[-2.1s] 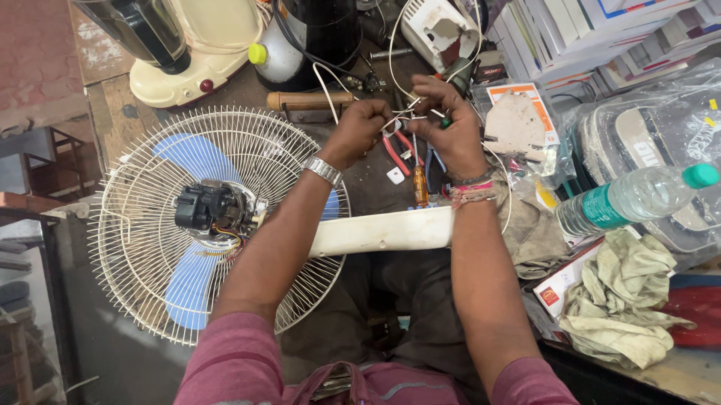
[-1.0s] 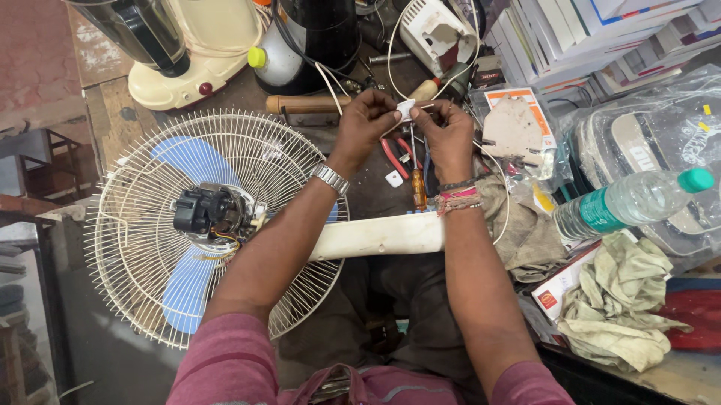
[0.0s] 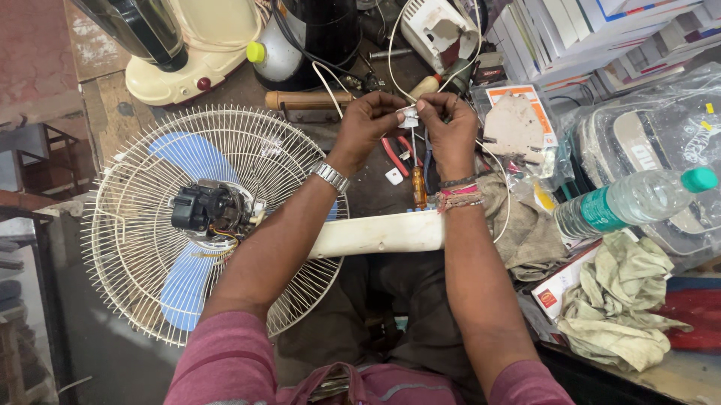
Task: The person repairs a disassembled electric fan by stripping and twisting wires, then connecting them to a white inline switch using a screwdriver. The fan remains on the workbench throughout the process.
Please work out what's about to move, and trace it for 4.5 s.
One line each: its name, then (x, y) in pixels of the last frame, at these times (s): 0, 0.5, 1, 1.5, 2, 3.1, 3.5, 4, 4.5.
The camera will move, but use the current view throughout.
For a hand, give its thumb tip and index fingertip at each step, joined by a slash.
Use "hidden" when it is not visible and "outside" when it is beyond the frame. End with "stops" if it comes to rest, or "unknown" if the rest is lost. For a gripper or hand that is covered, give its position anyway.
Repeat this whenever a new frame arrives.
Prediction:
white two-pin plug with cord: (409, 116) (405, 115) (399, 110) (406, 114) (403, 119) (399, 117) (398, 115) (392, 111) (375, 100)
left hand: (402, 116)/(403, 104) (400, 107)/(400, 101) (390, 103)/(391, 95) (404, 112)/(406, 103) (402, 116)/(406, 107) (398, 112)/(395, 102) (398, 109)/(392, 100) (397, 110)/(389, 95) (378, 96)/(368, 87)
right hand: (419, 103)/(422, 100) (415, 101)/(421, 102) (411, 104)/(419, 103) (411, 104)/(417, 106) (408, 108)/(413, 109) (408, 106)/(409, 104) (407, 111)/(423, 95) (406, 111)/(421, 96) (401, 177)/(390, 169)

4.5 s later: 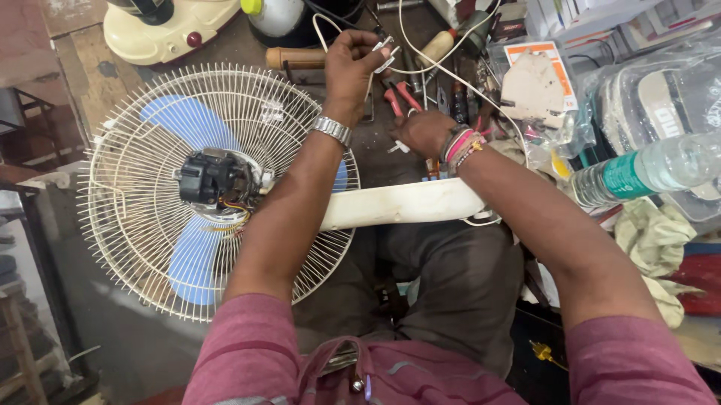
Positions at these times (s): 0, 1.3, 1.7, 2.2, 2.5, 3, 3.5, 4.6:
white two-pin plug with cord: (383, 54) (405, 64) (408, 61) (409, 61) (411, 60) (409, 61) (416, 63) (406, 64)
small white plug cover: (401, 146) (410, 60) (413, 56) (412, 59) (413, 57) (411, 58) (417, 60) (409, 61)
left hand: (387, 49)/(376, 38) (403, 61)/(397, 50) (407, 60)/(402, 49) (405, 64)/(406, 48) (398, 66)/(408, 48) (402, 61)/(404, 44) (409, 62)/(416, 46) (407, 60)/(411, 63)
right hand: (408, 142)/(397, 133) (409, 81)/(413, 55) (410, 76)/(417, 54) (410, 78)/(416, 56) (411, 74)/(419, 54) (420, 71)/(426, 46) (425, 66)/(431, 51) (435, 60)/(446, 31)

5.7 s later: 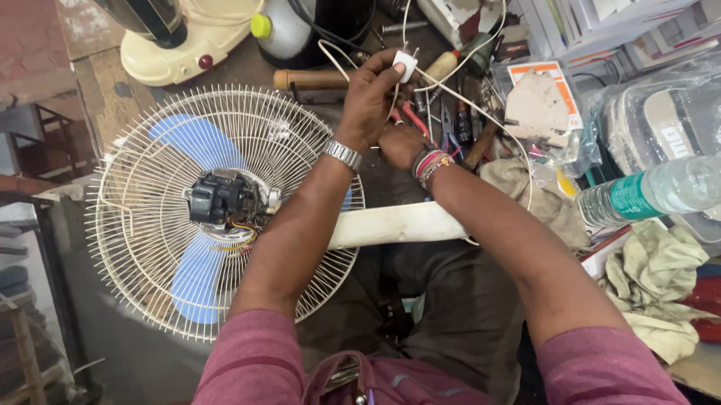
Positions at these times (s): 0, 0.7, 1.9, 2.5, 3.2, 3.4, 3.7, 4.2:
white two-pin plug with cord: (404, 65) (397, 66) (401, 71) (400, 72) (399, 71) (403, 74) (408, 89) (413, 90)
small white plug cover: (404, 65) (397, 66) (401, 71) (400, 72) (399, 71) (403, 74) (408, 89) (413, 90)
green-handled screwdriver: hidden hidden hidden hidden hidden (485, 80) (456, 95) (455, 96)
left hand: (399, 67)/(405, 55) (391, 67)/(398, 60) (395, 68)/(402, 61) (394, 70)/(401, 63) (393, 69)/(402, 60) (393, 75)/(405, 61) (398, 87)/(414, 73) (406, 89)/(417, 76)
right hand: (385, 147)/(375, 135) (387, 163)/(391, 150) (391, 159)/(398, 151) (392, 156)/(391, 146) (425, 88)/(437, 73) (451, 72)/(476, 54) (422, 88)/(450, 59) (421, 91)/(447, 60)

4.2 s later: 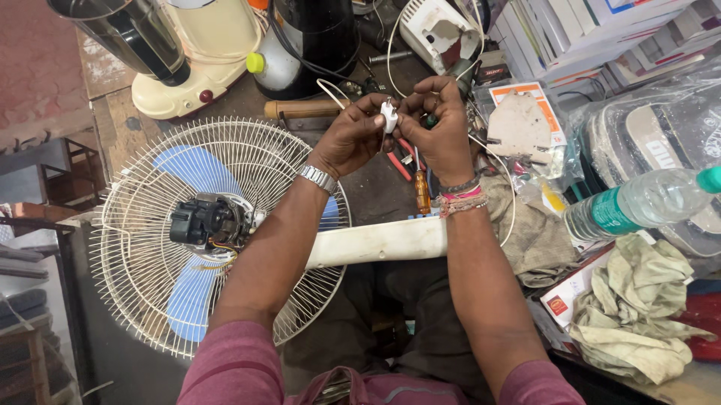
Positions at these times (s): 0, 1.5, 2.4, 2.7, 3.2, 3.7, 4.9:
white two-pin plug with cord: (389, 116) (370, 97) (379, 100) (379, 100) (383, 102) stops
small white plug cover: (389, 116) (370, 97) (379, 100) (379, 100) (383, 102) stops
green-handled screwdriver: (429, 120) (427, 117) (416, 124) (413, 123) (412, 128) (409, 123) (402, 122)
left hand: (381, 116)/(392, 103) (372, 97)/(376, 95) (381, 102)/(381, 94) (380, 102)/(381, 96) (385, 108)/(381, 98) stops
right hand: (397, 116)/(419, 87) (417, 122)/(426, 88) (403, 123)/(409, 110) (402, 125)/(408, 112) (399, 124)/(412, 111) (404, 121)/(420, 116) (401, 127)/(418, 115)

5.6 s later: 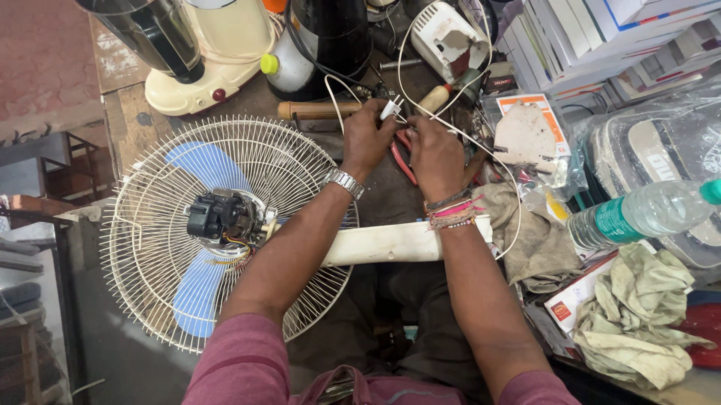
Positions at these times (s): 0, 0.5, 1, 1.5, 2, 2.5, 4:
white two-pin plug with cord: (390, 109) (394, 108) (395, 110) (395, 110) (392, 107) (408, 121) (423, 118)
small white plug cover: (390, 109) (394, 108) (395, 110) (395, 110) (392, 107) (408, 121) (423, 118)
green-handled screwdriver: (408, 125) (410, 125) (407, 128) (411, 129) (411, 135) (450, 124) (449, 124)
left hand: (395, 114)/(389, 104) (398, 112)/(394, 103) (399, 116)/(396, 105) (399, 116)/(396, 107) (394, 110)/(394, 99) (406, 122)/(411, 119) (409, 127)/(408, 130)
right hand: (411, 131)/(413, 122) (414, 128)/(417, 116) (407, 135)/(406, 119) (408, 131)/(412, 118) (408, 140)/(413, 121) (427, 113)/(444, 96) (421, 122)/(446, 97)

